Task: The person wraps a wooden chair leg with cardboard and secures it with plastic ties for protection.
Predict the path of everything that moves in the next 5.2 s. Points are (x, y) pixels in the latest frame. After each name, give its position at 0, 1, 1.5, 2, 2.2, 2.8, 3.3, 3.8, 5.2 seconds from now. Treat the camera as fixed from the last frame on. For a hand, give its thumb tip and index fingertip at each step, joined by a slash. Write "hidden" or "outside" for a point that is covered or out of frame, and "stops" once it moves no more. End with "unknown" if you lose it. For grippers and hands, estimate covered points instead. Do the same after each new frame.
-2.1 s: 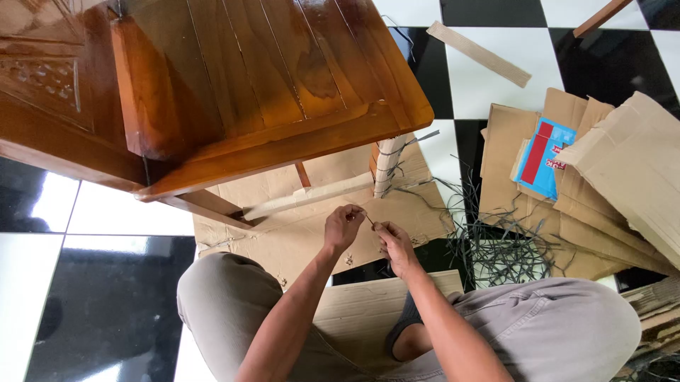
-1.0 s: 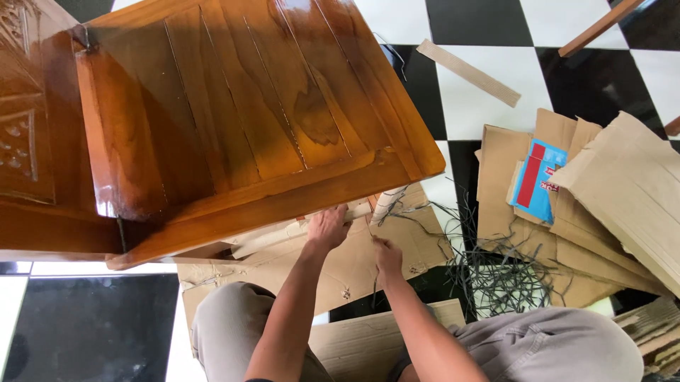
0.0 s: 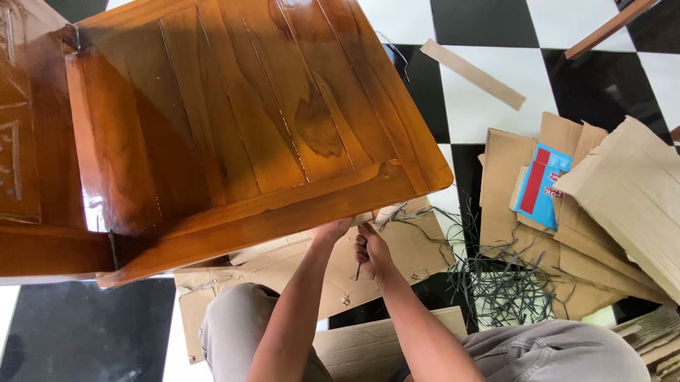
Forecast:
black plastic tie: (359, 228) hidden hidden hidden hidden (367, 220) (364, 221) (359, 225) (369, 218)
left hand: (354, 210)/(352, 208) (351, 215)/(350, 213) (349, 216)/(347, 215) (350, 216)/(348, 216) (349, 217)/(346, 217) (347, 213)/(346, 211) (346, 210)/(344, 210) (352, 210)/(348, 211) (367, 223)/(368, 218)
right hand: (361, 227)/(360, 220) (359, 207)/(357, 204) (364, 209)/(362, 204) (353, 210)/(351, 201) (353, 214)/(352, 204) (361, 229)/(371, 211) (364, 227)/(358, 239) (365, 238)/(362, 250) (374, 225)/(372, 225)

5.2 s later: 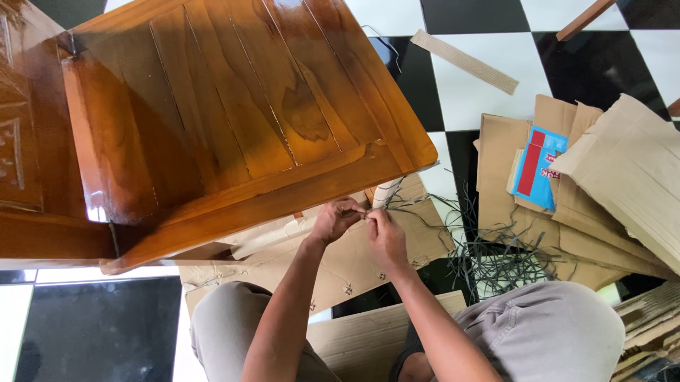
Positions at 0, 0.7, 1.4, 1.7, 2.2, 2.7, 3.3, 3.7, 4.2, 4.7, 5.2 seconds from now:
left hand: (363, 219)/(364, 214) (359, 215)/(363, 209) (360, 214)/(363, 209) (360, 213)/(363, 207) (366, 213)/(364, 208) (350, 196)/(349, 199) (354, 201)/(354, 201) (358, 198)/(355, 203) (356, 215)/(358, 207) stops

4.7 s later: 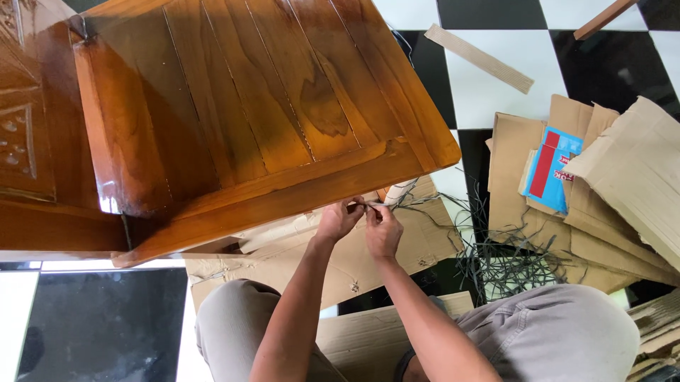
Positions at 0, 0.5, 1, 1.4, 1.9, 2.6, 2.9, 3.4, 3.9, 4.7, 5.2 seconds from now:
black plastic tie: hidden hidden hidden hidden hidden hidden hidden hidden hidden (430, 220) (380, 239)
left hand: (362, 210)/(362, 205) (365, 212)/(364, 207) (363, 208)/(362, 204) (363, 209)/(364, 203) (364, 211)/(366, 206) (358, 208)/(361, 204) (357, 207)/(359, 203) (352, 207)/(357, 196) (354, 216)/(346, 197) (358, 239)/(345, 199) (348, 236)/(349, 232)
right hand: (369, 208)/(370, 206) (370, 209)/(370, 206) (366, 213)/(366, 209) (369, 215)/(367, 210) (370, 214)/(369, 209) (368, 224)/(368, 225) (368, 233)/(367, 234) (363, 263)/(365, 265) (403, 256)/(403, 256) (435, 240)/(432, 227) (382, 262)/(379, 253)

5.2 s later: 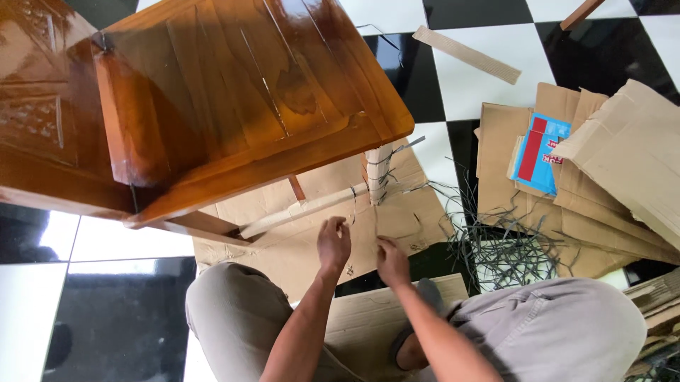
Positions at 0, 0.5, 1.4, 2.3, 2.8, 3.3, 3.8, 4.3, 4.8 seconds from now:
black plastic tie: (376, 228) (356, 245) (340, 239) (344, 230) (334, 210) (327, 209) (321, 211) (320, 193) (318, 194)
left hand: (345, 225)/(346, 221) (348, 244)/(348, 245) (339, 233)/(337, 232) (322, 210)/(318, 198) (321, 202)/(317, 202) (323, 195)/(313, 201) (315, 190)/(313, 199) stops
right hand: (378, 250)/(375, 241) (349, 258)/(350, 255) (339, 252)/(343, 249) (344, 233)/(346, 237) (332, 208)/(333, 207) (329, 211)/(327, 207) (324, 223)/(320, 224) (326, 184)/(328, 196) (329, 171)/(327, 181)

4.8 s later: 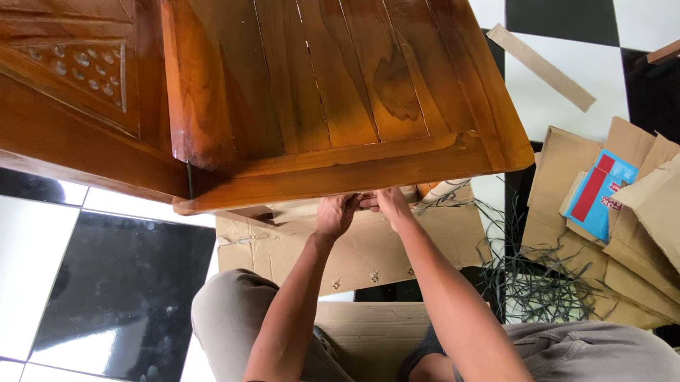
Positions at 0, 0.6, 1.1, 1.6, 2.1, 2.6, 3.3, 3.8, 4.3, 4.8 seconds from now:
black plastic tie: (360, 198) (362, 206) (364, 212) (364, 219) (369, 218) (371, 209) stops
left hand: (361, 198)/(358, 204) (364, 202)/(359, 203) (367, 195)/(354, 209) (371, 200)/(366, 205) (370, 207)/(370, 205) (372, 210)/(371, 208) (366, 212)/(367, 202) (368, 213)/(369, 200) (367, 210)/(369, 198) (358, 190)/(366, 193)
right hand: (376, 176)/(368, 185) (364, 218)/(373, 204) (363, 223)/(358, 224) (368, 233)/(366, 234) (370, 226)/(374, 228) (374, 214)/(373, 213) (375, 217)/(376, 215) (373, 208)/(378, 204) (372, 212)/(369, 209) (371, 213)/(368, 213)

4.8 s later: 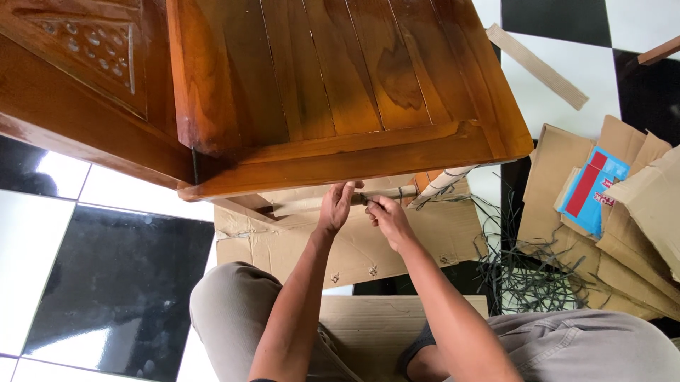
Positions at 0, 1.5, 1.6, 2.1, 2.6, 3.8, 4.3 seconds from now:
left hand: (356, 180)/(363, 184) (352, 184)/(352, 191) (353, 184)/(353, 193) (363, 189)/(362, 197) (361, 197)/(364, 188) stops

